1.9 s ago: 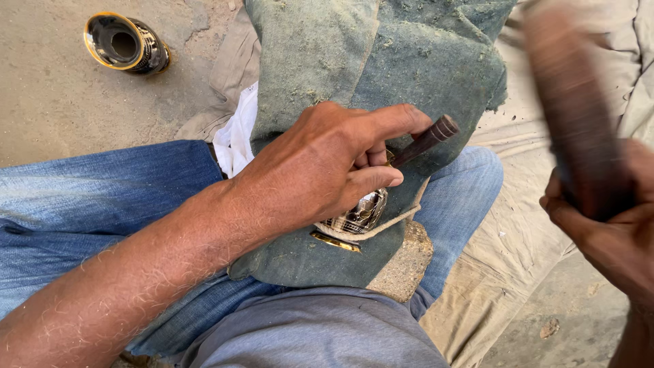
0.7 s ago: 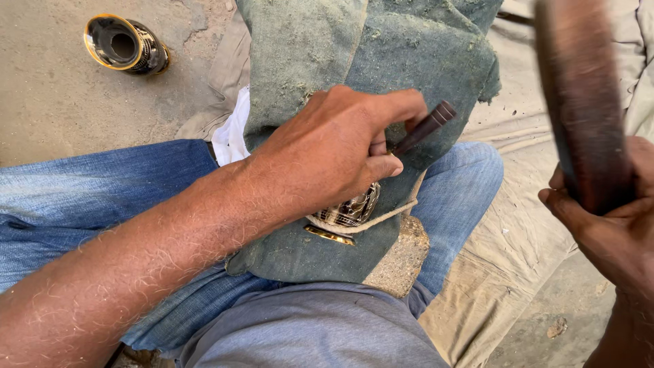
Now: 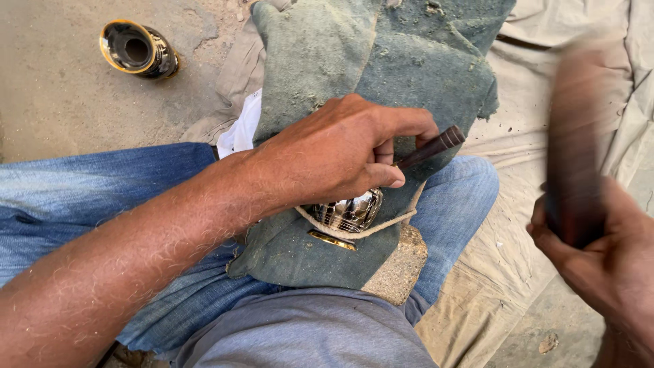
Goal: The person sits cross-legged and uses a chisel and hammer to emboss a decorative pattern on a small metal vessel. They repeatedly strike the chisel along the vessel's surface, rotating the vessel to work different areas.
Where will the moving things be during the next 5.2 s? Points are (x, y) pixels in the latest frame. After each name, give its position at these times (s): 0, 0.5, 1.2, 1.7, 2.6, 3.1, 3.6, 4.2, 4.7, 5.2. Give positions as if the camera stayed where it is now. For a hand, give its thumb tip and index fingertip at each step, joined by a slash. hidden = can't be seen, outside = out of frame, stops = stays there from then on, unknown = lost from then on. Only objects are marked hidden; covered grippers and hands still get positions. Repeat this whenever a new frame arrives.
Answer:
dark-handled engraving chisel: (421, 153) (420, 150) (423, 146) (420, 145) (413, 138) (415, 140) (414, 141) (407, 135) (408, 138) (409, 143)
flat wooden mallet stick: (575, 153) (574, 150) (538, 163) (591, 131) (556, 133) (563, 142) (560, 146) (585, 110) (546, 134) (544, 134)
left hand: (401, 182)/(429, 141) (399, 177)/(421, 140) (405, 178)/(424, 142) (398, 176)/(417, 145) (398, 174)/(421, 130) (398, 175)/(418, 133) (399, 174)/(410, 135) (393, 169)/(415, 124) (391, 170)/(407, 131) (392, 169)/(412, 133)
right hand: (531, 221)/(551, 191) (529, 217)/(546, 198) (534, 214)/(549, 192) (531, 205)/(550, 186) (533, 207)/(548, 190) (550, 192)/(576, 161) (546, 197)/(566, 167) (558, 192)/(576, 183) (566, 198)/(578, 169) (542, 202)/(550, 166)

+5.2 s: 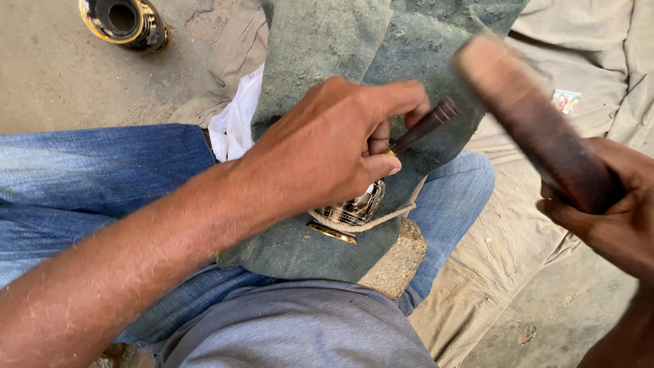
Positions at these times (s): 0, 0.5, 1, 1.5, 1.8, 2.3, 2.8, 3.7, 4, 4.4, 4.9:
dark-handled engraving chisel: (415, 133) (411, 128) (401, 125) (326, 121) (329, 179) (315, 171) (392, 155) (397, 163) (398, 163) (399, 163) (406, 164)
flat wooden mallet stick: (544, 131) (616, 106) (592, 88) (573, 154) (449, 159) (435, 169) (578, 197) (564, 166) (567, 147) (644, 216) (611, 149)
left hand: (396, 160)/(419, 123) (397, 168)/(412, 127) (385, 162)/(392, 128) (337, 156)/(342, 94) (314, 209)/(321, 166) (309, 206)/(315, 168) (382, 193)/(396, 136) (387, 193)/(400, 136) (388, 197)/(399, 142) (390, 194)/(402, 137) (392, 195)/(410, 140)
right hand: (537, 199)/(548, 163) (561, 183)/(574, 182) (568, 167)/(591, 121) (495, 206)/(524, 166) (402, 221)/(410, 173) (392, 236)/(403, 178) (515, 253)/(544, 213) (562, 236)/(582, 179) (554, 235)/(566, 190) (556, 236)/(573, 198) (544, 236)/(573, 202)

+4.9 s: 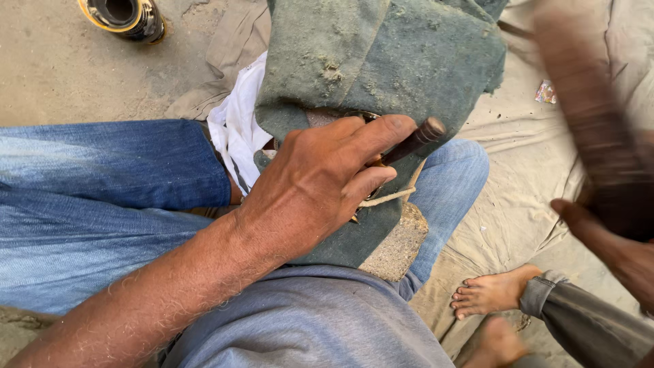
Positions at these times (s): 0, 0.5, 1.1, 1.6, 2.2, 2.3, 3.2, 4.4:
dark-handled engraving chisel: (406, 147) (409, 151) (415, 154) (413, 153) (415, 156) (411, 155) (418, 158) (255, 88)
flat wooden mallet stick: (598, 133) (621, 139) (611, 189) (629, 168) (637, 194) (574, 172) (620, 168) (591, 284)
left hand: (393, 179)/(409, 122) (390, 183)/(410, 133) (400, 184)/(421, 133) (397, 183)/(421, 127) (396, 190)/(424, 138) (393, 191)/(423, 138) (389, 185)/(425, 147) (262, 136)/(264, 88)
right hand: (538, 219)/(564, 186) (549, 212)/(577, 247) (540, 172)/(554, 182) (553, 213)/(580, 239) (553, 227)/(578, 219) (558, 234)/(593, 200) (592, 215)/(578, 221) (513, 248)/(581, 242)

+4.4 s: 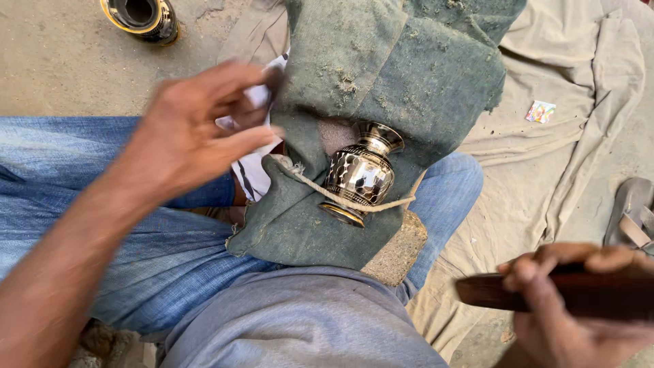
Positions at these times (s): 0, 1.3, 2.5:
dark-handled engraving chisel: (268, 94) (400, 151) (399, 121)
flat wooden mallet stick: (577, 293) (553, 227) (561, 80)
left hand: (272, 140)/(276, 95) (389, 183)/(406, 132) (389, 156)/(401, 103)
right hand: (506, 257)/(569, 254) (486, 233)/(517, 204) (531, 145)/(544, 103)

